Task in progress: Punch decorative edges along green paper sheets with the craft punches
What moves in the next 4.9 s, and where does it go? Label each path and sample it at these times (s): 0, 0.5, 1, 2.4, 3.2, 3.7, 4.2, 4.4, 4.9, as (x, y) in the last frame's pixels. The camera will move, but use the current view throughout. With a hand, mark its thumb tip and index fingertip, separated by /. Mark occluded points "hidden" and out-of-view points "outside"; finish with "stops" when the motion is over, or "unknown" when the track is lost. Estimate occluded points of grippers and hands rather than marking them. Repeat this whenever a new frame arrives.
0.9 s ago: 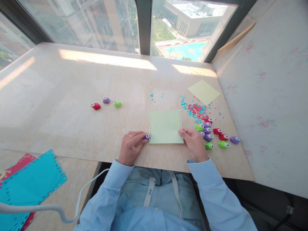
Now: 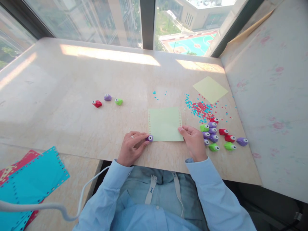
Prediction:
left hand: (148, 141)/(150, 136) (147, 142)/(150, 138) (146, 141)/(149, 137) (140, 131)/(134, 141) (154, 134)/(139, 142) (154, 136)/(141, 142) (152, 137)/(147, 137) (152, 137)/(147, 136) (147, 133)/(143, 135)
right hand: (178, 128)/(178, 127) (178, 128)/(178, 128) (178, 128)/(179, 128) (178, 143)/(173, 139) (189, 150)/(185, 147) (189, 150)/(184, 147) (189, 150)/(184, 147) (187, 151)/(183, 146) (180, 152)/(177, 145)

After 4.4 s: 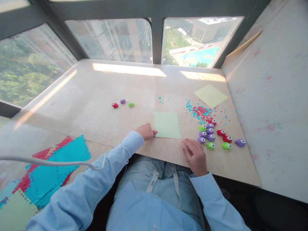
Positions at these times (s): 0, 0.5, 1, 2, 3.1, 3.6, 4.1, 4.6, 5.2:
purple craft punch: (154, 135) (149, 133) (146, 131) (190, 141) (186, 133) (185, 130) (185, 129) (182, 130) (181, 134)
left hand: (155, 133)/(151, 133) (151, 129)/(148, 130) (148, 134)/(148, 130) (183, 146)/(181, 134) (175, 136)/(174, 130) stops
right hand: (184, 145)/(181, 141) (178, 147)/(176, 141) (180, 147)/(178, 141) (187, 143)/(188, 137) (185, 134)/(184, 128) (186, 131)/(183, 125) (185, 130)/(182, 124) (182, 131)/(181, 126) (182, 136)/(181, 132)

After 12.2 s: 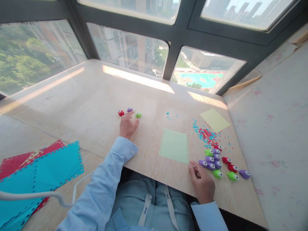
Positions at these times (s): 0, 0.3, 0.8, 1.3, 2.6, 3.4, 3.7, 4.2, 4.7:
green craft punch: (138, 116) (139, 115) (142, 126) (156, 153) (160, 159) (154, 155) (156, 154) stops
left hand: (137, 119)/(134, 113) (140, 117)/(138, 112) (144, 127)/(143, 122) (159, 155)/(156, 151) (165, 161)/(162, 151) (155, 157)/(158, 151) (157, 157)/(158, 151) stops
right hand: (192, 165)/(191, 163) (191, 165)/(191, 163) (191, 165)/(191, 163) (190, 169)/(190, 164) (172, 170)/(170, 160) (190, 166)/(192, 157) (191, 166)/(192, 157) (192, 165)/(192, 157) (196, 160)/(194, 156)

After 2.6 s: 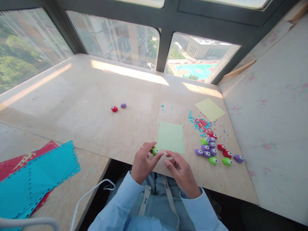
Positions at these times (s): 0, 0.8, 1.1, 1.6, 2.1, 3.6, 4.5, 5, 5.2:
green craft punch: (155, 151) (150, 148) (152, 147) (153, 146) (153, 146) (153, 143) (154, 145) (154, 147) (153, 150)
left hand: (161, 152)/(157, 144) (151, 150)/(154, 144) (154, 150)/(154, 144) (155, 149)/(154, 144) (155, 150)/(154, 144) (155, 147)/(153, 141) (156, 148)/(154, 142) (152, 149)/(155, 144) (152, 151)/(155, 147)
right hand: (168, 161)/(166, 152) (186, 156)/(188, 147) (186, 155)/(188, 147) (187, 154)/(188, 147) (191, 149)/(189, 146) (182, 147)/(182, 150) (183, 148)/(184, 153) (171, 153)/(169, 146) (172, 153)/(169, 147)

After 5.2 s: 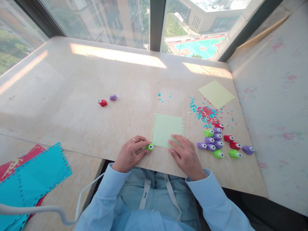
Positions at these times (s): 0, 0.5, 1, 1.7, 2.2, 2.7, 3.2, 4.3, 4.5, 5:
green craft punch: (150, 148) (148, 145) (150, 144) (150, 145) (151, 146) (151, 145) hidden (143, 149) (143, 149) (140, 145)
left hand: (148, 149)/(151, 144) (147, 147)/(150, 142) (149, 147)/(152, 142) (150, 139)/(146, 143) (153, 143)/(148, 145) (151, 138)/(149, 143) (155, 142)/(146, 146) (146, 143)/(144, 144) (145, 144)/(145, 145) (146, 149)/(142, 143)

